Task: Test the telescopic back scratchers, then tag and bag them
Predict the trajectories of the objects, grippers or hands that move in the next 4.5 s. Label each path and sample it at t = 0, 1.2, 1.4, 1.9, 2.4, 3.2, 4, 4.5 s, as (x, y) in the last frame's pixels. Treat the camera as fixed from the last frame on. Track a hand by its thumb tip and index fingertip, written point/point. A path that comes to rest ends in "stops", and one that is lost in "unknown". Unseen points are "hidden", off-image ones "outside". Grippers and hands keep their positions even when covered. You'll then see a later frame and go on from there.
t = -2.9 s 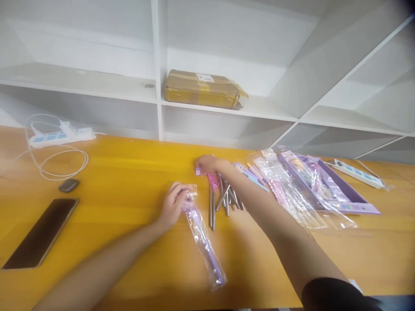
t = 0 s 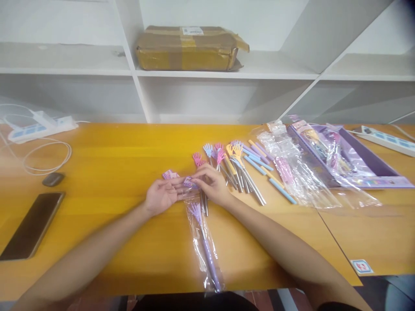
purple back scratcher in clear bag: (204, 242) (205, 241) (205, 239) (206, 237) (206, 235) (193, 232) (189, 230) (189, 237)
small purple paper tag: (189, 183) (187, 192) (186, 191) (186, 190) (188, 188) (188, 182) stops
left hand: (169, 180)/(189, 180) (169, 179)/(190, 177) (169, 178)/(189, 175) (169, 178)/(189, 174) (174, 182)/(186, 169) (187, 187)/(190, 189) (183, 187)/(187, 186) (183, 184)/(187, 185)
right hand: (193, 179)/(192, 179) (192, 188)/(188, 187) (192, 187)/(189, 187) (192, 185)/(190, 179) (186, 185)/(191, 164) (192, 182)/(188, 179) (191, 192)/(187, 185) (189, 194)/(185, 190)

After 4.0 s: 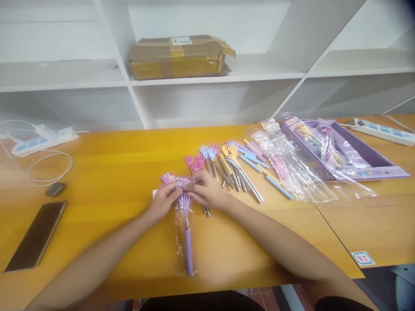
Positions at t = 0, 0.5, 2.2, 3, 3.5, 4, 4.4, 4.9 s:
purple back scratcher in clear bag: (187, 231) (187, 237) (180, 238) (298, 154) (346, 144) stops
small purple paper tag: (183, 182) (182, 185) hidden (286, 102) hidden hidden hidden hidden
right hand: (189, 194)/(184, 188) (187, 196)/(183, 192) (186, 257)/(182, 239) (283, 169)/(286, 178) outside/(410, 96) (270, 159)/(264, 159) (245, 166)/(250, 170) (243, 167)/(248, 175)

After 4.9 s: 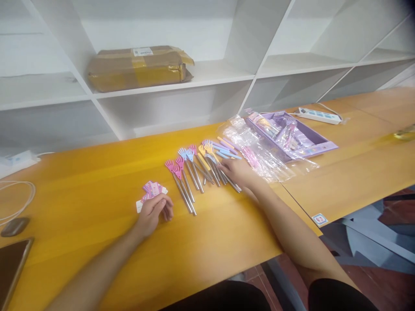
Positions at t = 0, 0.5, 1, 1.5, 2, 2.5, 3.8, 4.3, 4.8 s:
yellow handle sleeve: (204, 163) (204, 166) (205, 168) (186, 173) (165, 198) (171, 198) (173, 203) (172, 201) (165, 196)
yellow-claw telescopic back scratcher: (218, 169) (207, 169) (207, 166) (219, 172) (207, 199) (212, 185) (210, 191) (205, 188) (202, 179)
left hand: (166, 199)/(171, 207) (168, 200)/(173, 209) (169, 201)/(174, 210) (170, 202)/(175, 202) (168, 202)/(167, 214) (170, 199)/(174, 199) (173, 204)/(179, 198) (171, 203)/(177, 196) (167, 198)/(171, 192)
right hand: (219, 164)/(225, 170) (205, 168)/(208, 167) (209, 168)/(211, 164) (200, 178)/(202, 180) (203, 191)/(192, 205) (213, 179)/(210, 185) (210, 187)/(204, 195) (215, 179)/(205, 185) (231, 162)/(219, 170)

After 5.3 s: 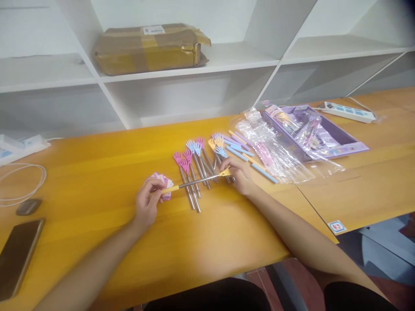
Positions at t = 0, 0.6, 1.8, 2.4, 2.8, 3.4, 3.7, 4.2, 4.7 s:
yellow handle sleeve: (167, 191) (167, 196) (175, 198) (108, 139) (120, 170) (89, 180) hidden hidden hidden
yellow-claw telescopic back scratcher: (204, 179) (203, 187) (202, 193) (209, 134) (175, 158) (162, 168) (160, 160) (161, 112) (189, 106)
left hand: (161, 189)/(165, 189) (166, 198)/(170, 194) (168, 194)/(173, 196) (68, 143)/(66, 135) (124, 170)/(130, 158) (138, 170)/(148, 165) (140, 166)/(141, 166) (43, 139)/(46, 135) (27, 138)/(32, 135)
right hand: (229, 168)/(223, 172) (223, 176)/(215, 184) (204, 194)/(205, 190) (217, 147)/(229, 128) (195, 159)/(193, 160) (178, 160)/(177, 165) (181, 153)/(178, 161) (268, 86)/(260, 94) (336, 73)/(323, 80)

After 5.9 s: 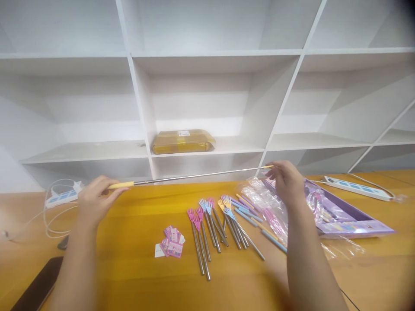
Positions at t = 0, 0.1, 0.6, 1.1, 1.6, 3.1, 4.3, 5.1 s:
yellow handle sleeve: (119, 186) (124, 185) (118, 188) (137, 190) (173, 203) (172, 195) (119, 182) (126, 181)
yellow-claw telescopic back scratcher: (202, 175) (198, 174) (195, 176) (198, 180) (194, 199) (191, 194) (209, 176) (214, 174)
left hand: (124, 184)/(120, 186) (127, 184)/(123, 185) (125, 184)/(121, 188) (144, 188)/(141, 190) (182, 205)/(178, 205) (167, 195)/(173, 195) (115, 183)/(118, 181) (123, 182)/(127, 181)
right hand: (272, 168)/(265, 166) (262, 168)/(256, 166) (261, 169)/(255, 169) (257, 176)/(244, 175) (204, 199)/(197, 199) (205, 193)/(202, 195) (299, 174)/(286, 170) (298, 175)/(288, 167)

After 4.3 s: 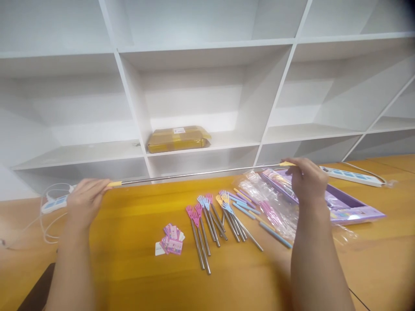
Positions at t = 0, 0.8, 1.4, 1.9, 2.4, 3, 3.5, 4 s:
yellow handle sleeve: (113, 184) (121, 183) (162, 192) (178, 199) (177, 200) hidden hidden (117, 186)
yellow-claw telescopic back scratcher: (204, 173) (209, 171) (204, 181) (194, 194) (192, 196) (184, 198) (207, 174) (206, 173)
left hand: (109, 185)/(112, 184) (118, 184)/(121, 182) (157, 196)/(162, 191) (177, 202)/(182, 197) (176, 204)/(180, 199) (174, 203)/(177, 203) (117, 187)/(121, 186) (127, 186)/(118, 190)
right hand: (293, 166)/(280, 162) (292, 167)/(283, 159) (239, 173)/(234, 172) (208, 193)/(200, 192) (205, 195)/(199, 195) (196, 198)/(188, 199) (283, 164)/(279, 163) (287, 163)/(281, 160)

